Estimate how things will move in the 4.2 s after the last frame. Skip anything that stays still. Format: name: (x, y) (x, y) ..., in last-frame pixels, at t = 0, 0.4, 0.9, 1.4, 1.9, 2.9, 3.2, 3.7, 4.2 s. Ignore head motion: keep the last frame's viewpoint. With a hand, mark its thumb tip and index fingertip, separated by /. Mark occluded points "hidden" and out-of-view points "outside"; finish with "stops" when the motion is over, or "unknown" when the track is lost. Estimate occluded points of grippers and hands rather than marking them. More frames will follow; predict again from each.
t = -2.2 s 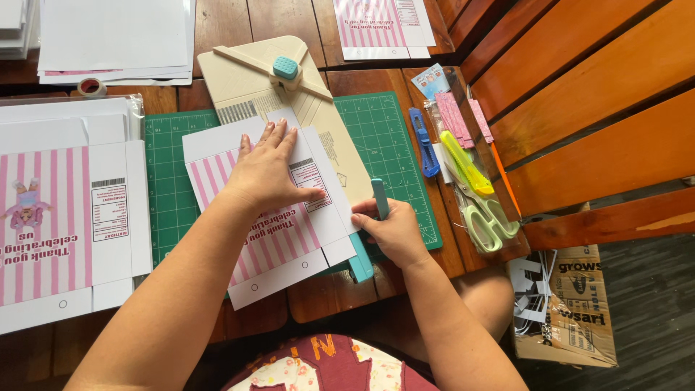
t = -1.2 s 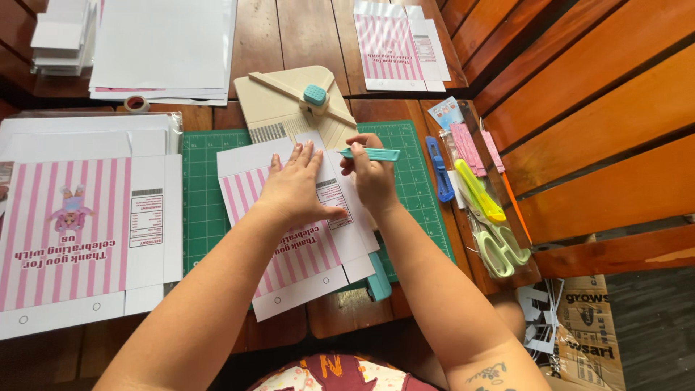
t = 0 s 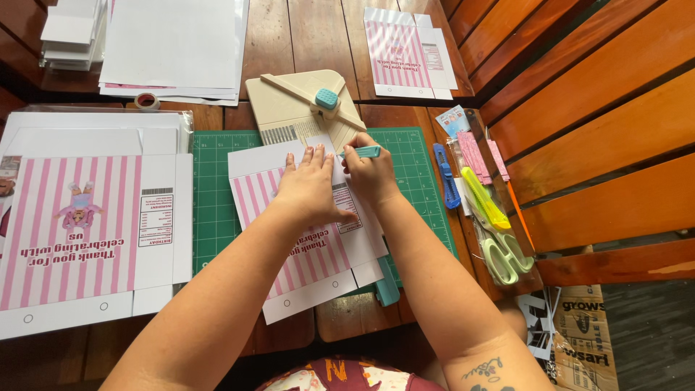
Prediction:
pink striped box template: (305, 227) (306, 227) (302, 228) (301, 228) (302, 228) (332, 224) stops
teal scoring tool: (363, 152) (364, 162) (386, 212) (402, 256) (413, 278) (425, 228) stops
right hand: (349, 147)/(345, 152) (350, 156)/(346, 164) (368, 203)/(364, 208) (382, 242)/(378, 246) (395, 262)/(387, 265) (399, 236)/(405, 232) stops

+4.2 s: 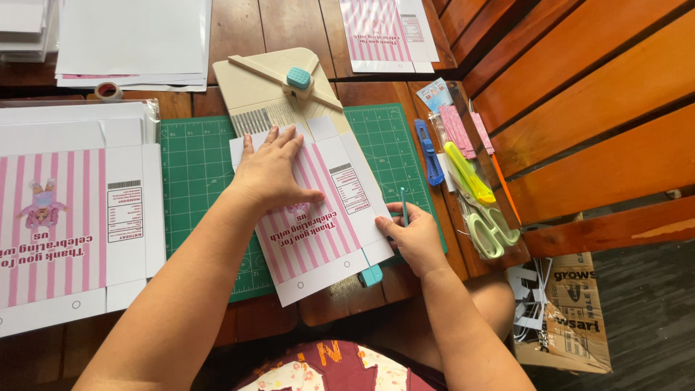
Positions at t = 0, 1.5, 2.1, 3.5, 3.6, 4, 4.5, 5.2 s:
pink striped box template: (307, 206) (308, 208) (310, 207) (308, 208) (307, 207) (308, 207) (308, 207) (334, 232)
teal scoring tool: (404, 209) (438, 194) (349, 143) (363, 196) (370, 210) (389, 252) (403, 274) (418, 230)
left hand: (328, 198)/(303, 138) (330, 198)/(302, 138) (328, 199)/(300, 140) (328, 200)/(300, 142) (328, 202)/(300, 142) (329, 203)/(300, 141) (327, 207)/(297, 135) (365, 226)/(382, 183)
right hand: (378, 217)/(385, 211) (425, 187)/(410, 200) (336, 138)/(331, 137) (351, 192)/(344, 190) (357, 204)/(349, 202) (373, 245)/(367, 244) (388, 264)/(381, 268) (384, 227)/(395, 222)

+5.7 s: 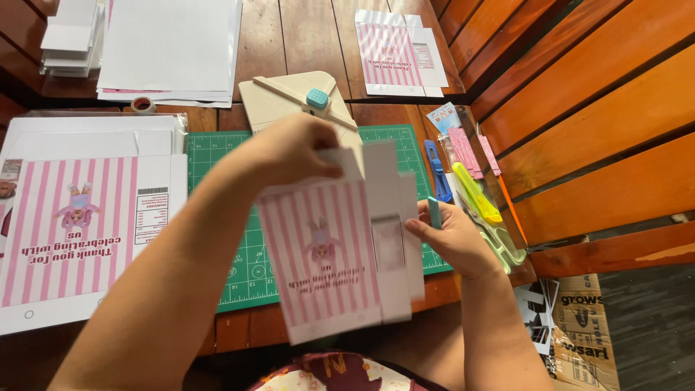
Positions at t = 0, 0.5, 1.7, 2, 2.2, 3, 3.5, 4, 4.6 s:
pink striped box template: (335, 244) (294, 210) (287, 219) stops
teal scoring tool: (434, 215) (406, 218) (407, 222) (407, 222) (406, 221) (407, 221) (408, 220) (429, 188) (355, 160)
left hand: (336, 173)/(334, 155) (244, 208)/(201, 173) (344, 212)/(326, 156) stops
right hand: (412, 225)/(410, 216) (377, 231)/(384, 208) (378, 239)/(380, 225) (378, 238)/(380, 224) (378, 239)/(381, 224) (379, 238)/(382, 224) (378, 239)/(382, 225) (451, 164)/(404, 181) (345, 152)/(338, 152)

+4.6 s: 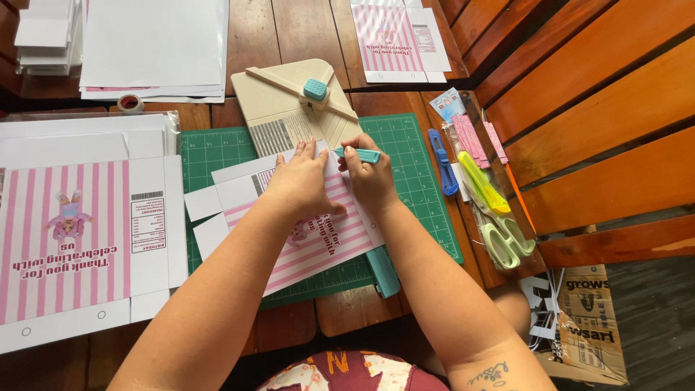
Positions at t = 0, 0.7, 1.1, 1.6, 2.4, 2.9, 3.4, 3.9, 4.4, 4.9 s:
pink striped box template: (289, 217) (287, 217) (289, 216) (289, 215) (287, 216) (286, 215) (296, 222) (369, 226) (418, 3) (390, 27)
teal scoring tool: (358, 154) (352, 155) (362, 172) (369, 189) (377, 205) (407, 264) (435, 222) (475, 208) (435, 103) (394, 88)
left hand: (345, 211)/(326, 151) (345, 211)/(324, 152) (344, 211)/(324, 153) (346, 211)/(324, 152) (345, 210)/(324, 151) (345, 212)/(324, 153) (353, 216)/(332, 157) (313, 158)/(296, 132) (327, 194)/(305, 156) (329, 193)/(305, 156)
right hand: (348, 147)/(340, 147) (345, 150)/(337, 150) (353, 169)/(345, 168) (357, 180)/(348, 178) (367, 199)/(358, 199) (392, 254)/(382, 255) (419, 217)/(408, 224) (448, 217)/(449, 205) (424, 82)/(437, 85) (392, 65)/(411, 72)

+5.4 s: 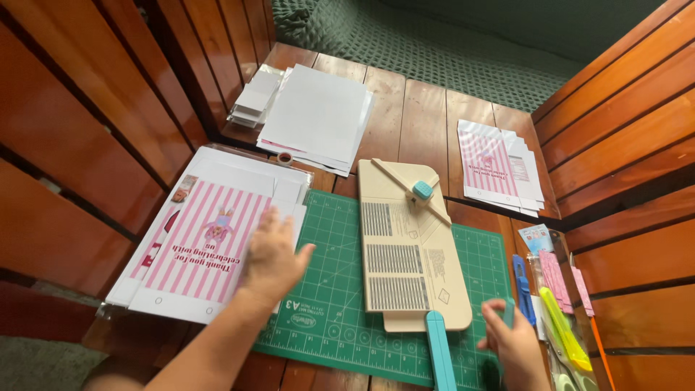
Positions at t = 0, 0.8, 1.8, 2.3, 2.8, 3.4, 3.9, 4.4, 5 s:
teal scoring tool: (507, 317) (519, 365) (520, 365) (520, 365) (521, 364) (519, 367) (511, 359) (492, 327) (493, 327)
pink striped box template: (220, 241) (220, 239) (226, 240) (220, 240) (219, 237) (344, 262) (377, 286) (373, 289) (371, 284)
left hand: (317, 248)/(293, 217) (297, 268)/(271, 249) (218, 234)/(167, 228) (212, 236)/(151, 234) (203, 235)/(152, 231) (305, 209)/(302, 203) (385, 247)/(384, 226) (427, 296)/(425, 248) (432, 291)/(426, 244)
right hand: (484, 306)/(483, 305) (500, 342)/(500, 339) (498, 344)/(500, 341) (499, 344)/(501, 342) (498, 343)/(500, 341) (498, 345)/(499, 342) (486, 337)/(486, 333) (458, 324)/(466, 321) (461, 325)/(467, 324)

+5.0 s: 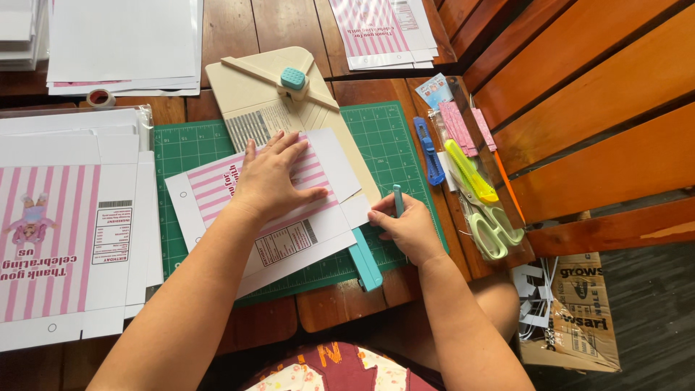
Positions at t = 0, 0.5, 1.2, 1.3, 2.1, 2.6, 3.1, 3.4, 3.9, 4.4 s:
teal scoring tool: (399, 202) (397, 203) (397, 204) (397, 205) (399, 204) (412, 157) (336, 130) (331, 132) (332, 132) (325, 131)
right hand: (368, 213)/(375, 210) (368, 214)/(375, 210) (369, 215)/(375, 210) (368, 216)/(374, 211) (370, 212)/(376, 209) (438, 133)/(395, 148) (324, 122)/(319, 124) (321, 125)/(317, 127) (321, 123)/(316, 128) (316, 127)/(311, 131)

